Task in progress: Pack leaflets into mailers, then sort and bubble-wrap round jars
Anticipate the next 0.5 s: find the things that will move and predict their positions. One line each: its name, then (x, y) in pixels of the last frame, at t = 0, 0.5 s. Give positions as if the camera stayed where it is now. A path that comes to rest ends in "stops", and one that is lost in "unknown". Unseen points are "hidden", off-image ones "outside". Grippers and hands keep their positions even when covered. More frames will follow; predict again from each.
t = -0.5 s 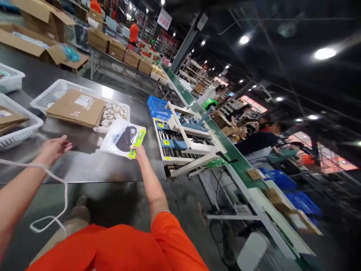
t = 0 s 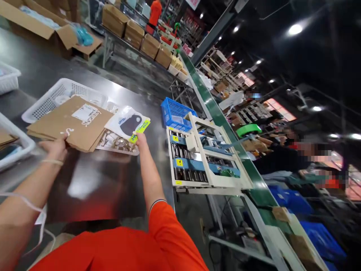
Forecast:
stack of brown cardboard mailers: (63, 121) (46, 119)

